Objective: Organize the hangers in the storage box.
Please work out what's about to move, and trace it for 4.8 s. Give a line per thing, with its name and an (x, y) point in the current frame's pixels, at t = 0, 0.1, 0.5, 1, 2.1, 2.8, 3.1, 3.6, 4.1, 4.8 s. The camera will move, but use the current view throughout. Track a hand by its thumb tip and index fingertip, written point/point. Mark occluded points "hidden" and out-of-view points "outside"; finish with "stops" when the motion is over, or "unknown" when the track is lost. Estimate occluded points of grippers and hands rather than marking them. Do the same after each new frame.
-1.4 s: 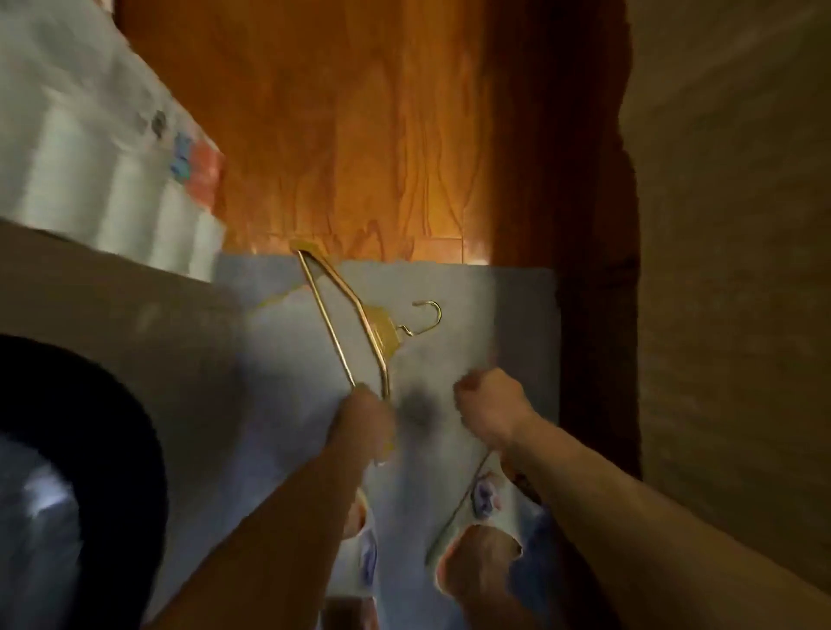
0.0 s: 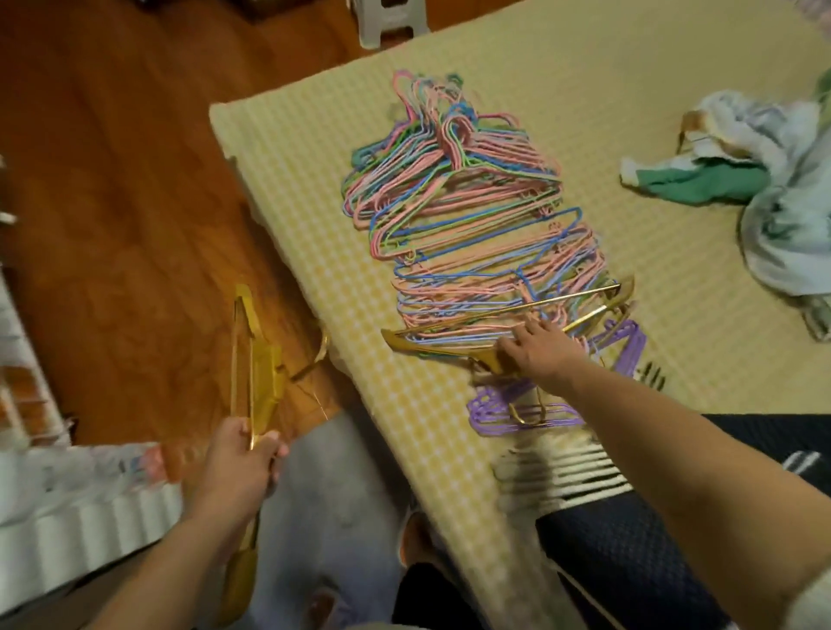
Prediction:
gold hanger: (509, 348) (507, 347) (518, 341) outside outside outside hidden hidden hidden hidden
gold hanger: (260, 396) (248, 398) (235, 382) (740, 484) outside outside outside outside outside outside
left hand: (273, 432)/(276, 442) (263, 434)/(264, 437) (248, 427)/(253, 439) (604, 527)/(655, 521) outside outside outside outside outside outside
right hand: (525, 354)/(506, 329) (525, 356)/(511, 336) (553, 359)/(531, 326) outside outside outside outside outside outside outside

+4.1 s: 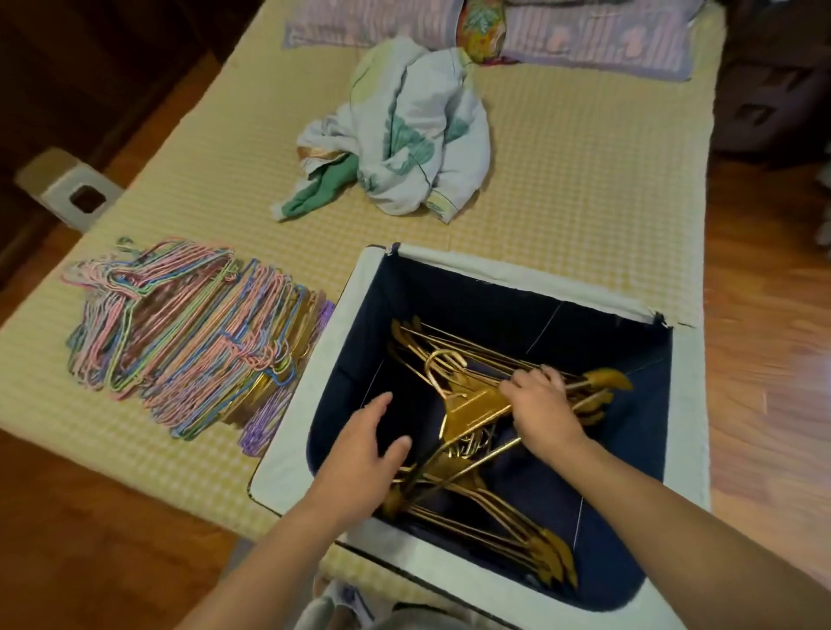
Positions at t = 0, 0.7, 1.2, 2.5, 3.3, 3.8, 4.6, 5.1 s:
gold hanger: (478, 416) (468, 427) (451, 434) (473, 382) (478, 372) (469, 388) stops
left hand: (408, 431)/(391, 383) (434, 442)/(452, 428) (411, 447)/(423, 435) (332, 469)/(345, 452) (334, 472)/(347, 458) (333, 473)/(347, 458) (337, 475)/(350, 462) (330, 476)/(347, 465)
right hand: (518, 417)/(498, 396) (469, 409)/(457, 396) (455, 467)/(446, 404) (508, 399)/(481, 362) (516, 399)/(502, 370) (511, 421)/(490, 393) (516, 404)/(502, 375) (500, 415)/(484, 369)

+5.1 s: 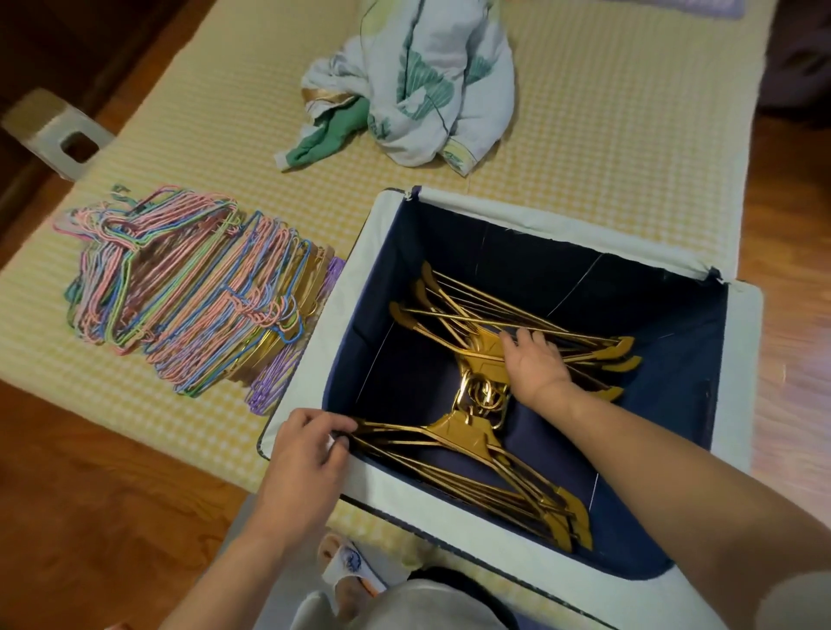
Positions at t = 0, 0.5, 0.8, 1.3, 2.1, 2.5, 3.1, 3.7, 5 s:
bunch of pink and blue hangers: (227, 305) (227, 305) (227, 305) (227, 305) (212, 299) (190, 290) (126, 262) outside (455, 413)
left hand: (344, 435)/(362, 424) (175, 452)/(193, 446) (118, 420)/(134, 415) (145, 330)/(159, 325) (218, 300)/(227, 290) (190, 306)/(211, 298) (124, 263)/(143, 255) outside unknown
right hand: (521, 378)/(506, 329) (388, 291)/(378, 287) (164, 272)/(163, 280) (258, 345)/(268, 344) (219, 272)/(230, 280) (141, 250)/(162, 254) (114, 229)/(134, 210) outside (373, 448)/(324, 395)

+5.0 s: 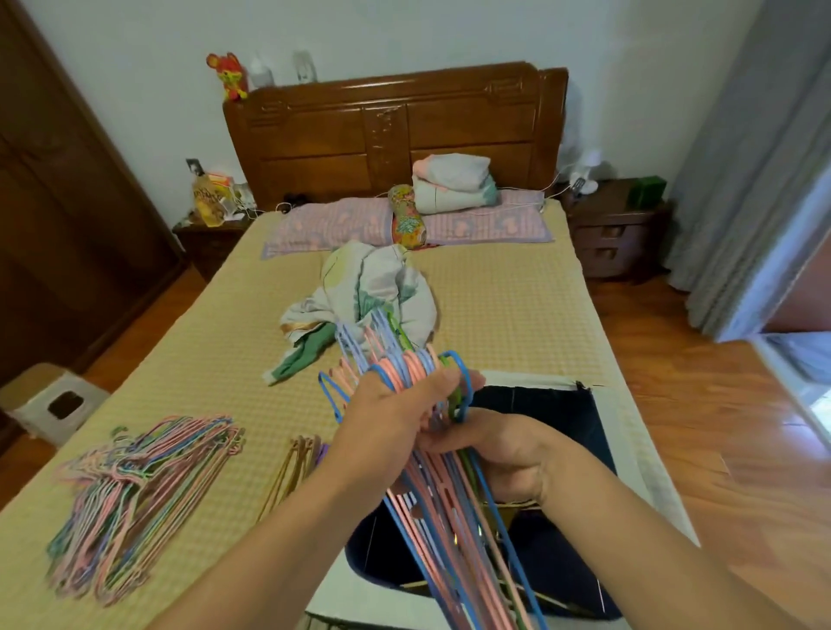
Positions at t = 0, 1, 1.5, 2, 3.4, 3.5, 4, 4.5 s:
stack of gold hangers: hidden hidden (474, 603) (474, 603) (474, 603) (474, 603) (475, 598) (471, 585)
bunch of pink and blue hangers: (435, 455) (436, 477) (464, 417) (488, 480) (476, 463) (478, 464) (479, 470) (483, 459)
left hand: (448, 367)/(472, 371) (457, 395)/(474, 394) (370, 391)/(382, 391) (451, 443)/(435, 451) (453, 505)/(467, 511) (452, 532)/(460, 532) (444, 598)/(445, 559) (444, 460)/(446, 455)
right hand: (407, 450)/(383, 449) (412, 480)/(402, 479) (479, 494)/(477, 503) (498, 541)/(489, 541) (491, 492)/(477, 485) (492, 492)/(478, 484) (495, 506)/(482, 487) (498, 493)/(488, 485)

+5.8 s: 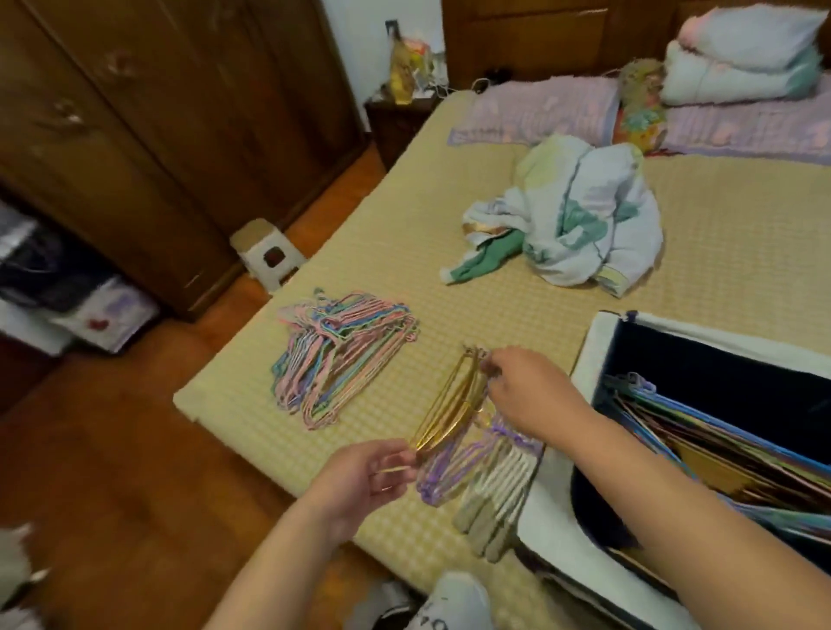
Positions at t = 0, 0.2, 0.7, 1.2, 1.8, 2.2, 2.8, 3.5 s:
bunch of multicolored hangers: (340, 351) (340, 351) (340, 351) (352, 370) (371, 371) (349, 391) (461, 412) (536, 385)
teal multi-slot hanger: hidden hidden hidden hidden (298, 323) (276, 315) (274, 325) (270, 351)
left hand: (399, 450)/(413, 452) (324, 425)/(338, 429) (265, 380)/(268, 383) (294, 326)/(292, 332) (330, 343)/(330, 339) (307, 327)/(321, 328) (367, 390)/(381, 410) (306, 365)/(332, 417)
right hand: (498, 379)/(484, 369) (396, 381)/(388, 376) (318, 370)/(311, 368) (322, 349)/(327, 354) (313, 335)/(320, 339) (306, 334)/(303, 325) (370, 370)/(366, 347) (390, 329)/(361, 304)

